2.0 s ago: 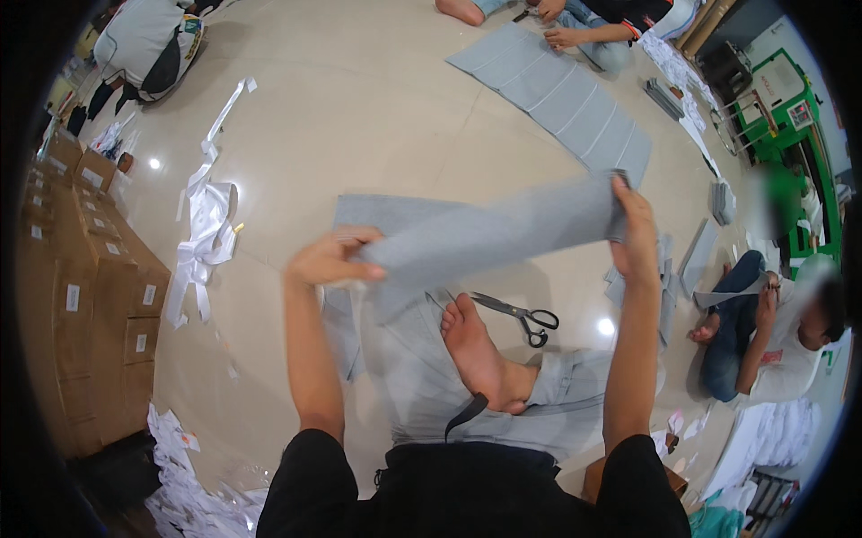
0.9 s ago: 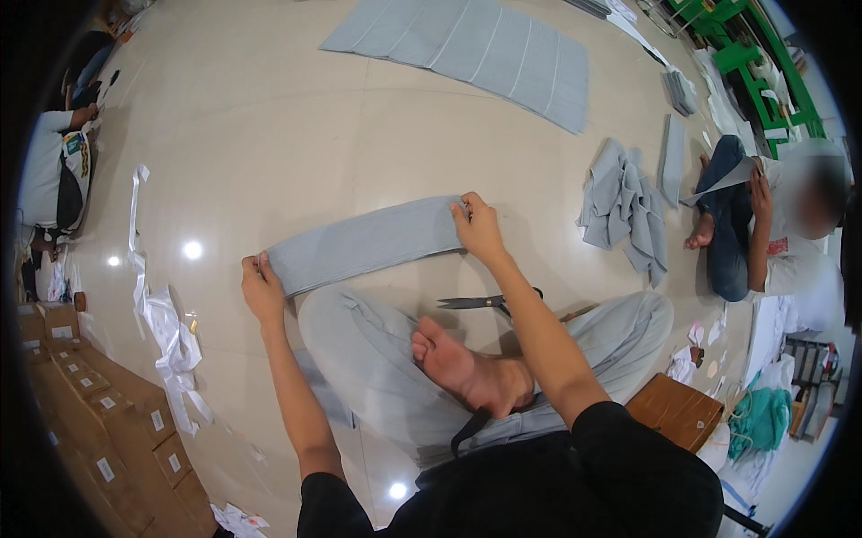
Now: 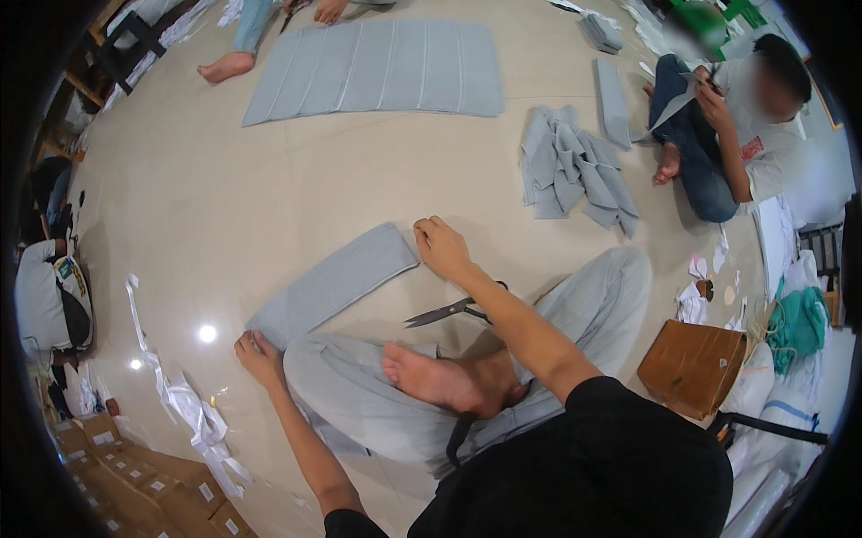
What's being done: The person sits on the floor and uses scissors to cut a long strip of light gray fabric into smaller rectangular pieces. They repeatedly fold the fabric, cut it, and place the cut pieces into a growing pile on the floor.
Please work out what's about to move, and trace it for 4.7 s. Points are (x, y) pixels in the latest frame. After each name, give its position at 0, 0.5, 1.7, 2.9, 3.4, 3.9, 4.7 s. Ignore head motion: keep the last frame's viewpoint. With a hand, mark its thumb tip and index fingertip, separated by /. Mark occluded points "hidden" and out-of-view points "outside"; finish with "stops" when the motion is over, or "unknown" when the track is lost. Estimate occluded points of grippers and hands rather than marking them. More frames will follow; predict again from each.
light gray fabric strip: hidden hidden (570, 306) (326, 285) (324, 292) (333, 294) (337, 290)
left hand: (257, 333)/(250, 332) (247, 335)/(229, 327) (539, 318)/(518, 270) (260, 331)/(259, 332) (256, 336)/(257, 342) (259, 349)/(255, 353) (259, 341)/(250, 350)
right hand: (418, 234)/(419, 230) (533, 204)/(538, 198) (604, 334)/(574, 261) (378, 237)/(388, 224) (387, 234)/(400, 232) (396, 238)/(403, 236) (397, 219)/(400, 224)

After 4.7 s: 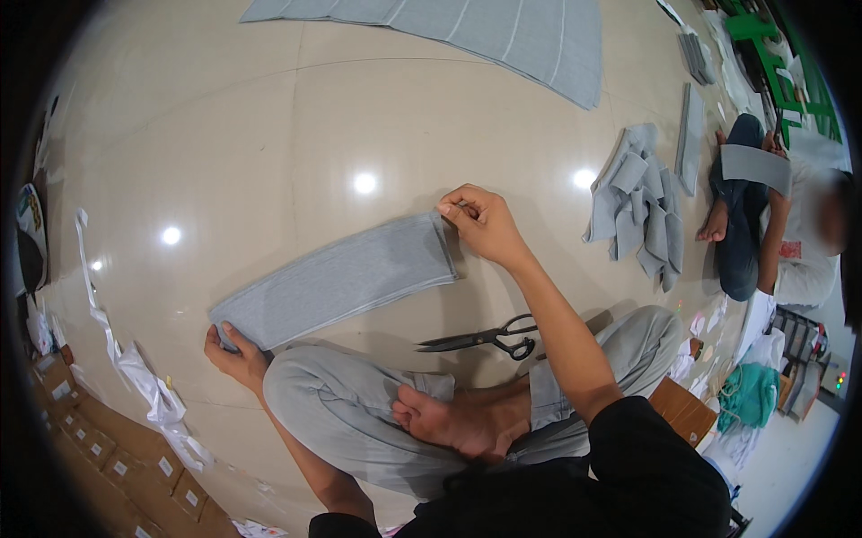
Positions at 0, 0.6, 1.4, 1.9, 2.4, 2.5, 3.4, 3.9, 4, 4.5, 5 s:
left hand: (225, 324)/(213, 328) (212, 324)/(197, 325) (326, 294)/(312, 251) stops
right hand: (442, 207)/(442, 212) (441, 208)/(443, 214) (450, 207)/(452, 211) (440, 217)/(441, 216) (442, 212)/(444, 214) (438, 217)/(440, 217) (458, 196)/(459, 212) (434, 248)/(443, 249) (435, 253)/(443, 250) (444, 229)/(447, 225) (432, 214)/(432, 213)

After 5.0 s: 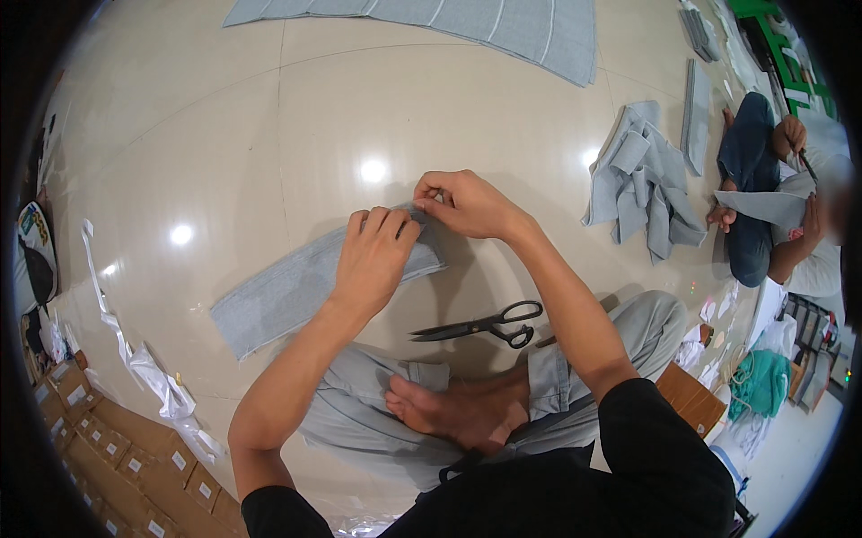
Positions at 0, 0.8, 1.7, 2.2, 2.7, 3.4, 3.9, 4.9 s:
black tailor scissors: (485, 324) (485, 324) (485, 324) (485, 324) (485, 324) (485, 324) (486, 314) (338, 334)
left hand: (399, 242)/(408, 230) (401, 241)/(410, 229) (402, 240)/(410, 226) (398, 249)/(408, 232) (403, 250)/(414, 231) (216, 273)/(204, 257) (256, 331)/(252, 336) (256, 342)/(255, 341)
right hand: (421, 202)/(422, 201) (429, 195)/(435, 198) (434, 180)/(437, 187) (429, 189)/(423, 184) (447, 188)/(441, 181) (456, 242)/(465, 240) (528, 321)/(520, 301) (382, 334)/(403, 316)

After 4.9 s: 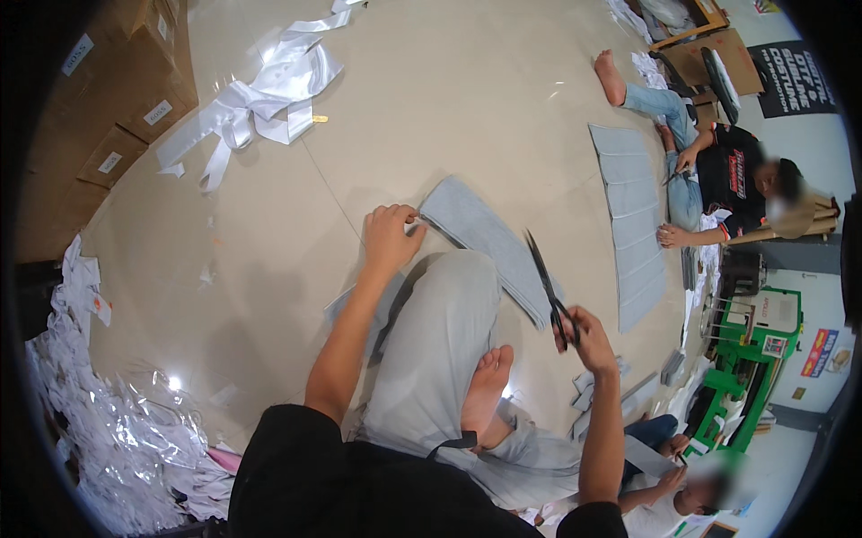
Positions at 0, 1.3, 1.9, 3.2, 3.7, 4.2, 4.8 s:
light gray fabric strip: hidden hidden hidden (605, 455) (576, 410) (561, 448) (578, 432)
black tailor scissors: (552, 299) (555, 315) (552, 400) (533, 395) stops
left hand: (423, 221)/(415, 217) (421, 197)/(414, 198) (374, 203)/(361, 201) (622, 422)/(616, 418) (576, 381)/(559, 363) (568, 477)/(574, 452) (534, 395)/(539, 372)
right hand: (563, 320)/(562, 324) (567, 338)/(565, 346) (539, 421)/(549, 417) (646, 452)/(640, 444) (591, 433)/(589, 423) (578, 430)/(580, 416) (602, 459)/(598, 451)

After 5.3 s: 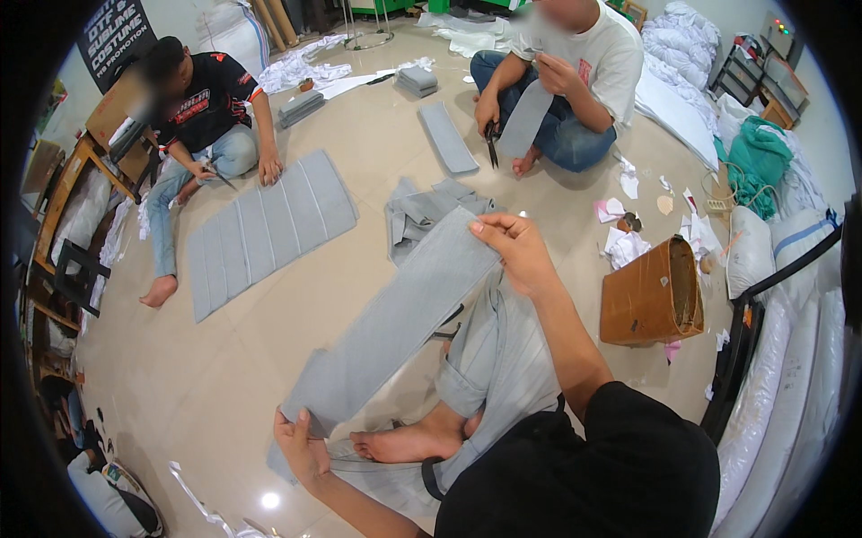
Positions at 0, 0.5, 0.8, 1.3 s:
light gray fabric strip: (391, 323) (371, 291) (340, 338) (308, 415)
left hand: (302, 409)/(291, 396) (254, 383)/(250, 381) (253, 389)/(258, 396) (278, 467)/(279, 472)
right hand: (475, 229)/(469, 224) (496, 201)/(489, 191) (426, 241)/(423, 237) (336, 359)/(340, 358)

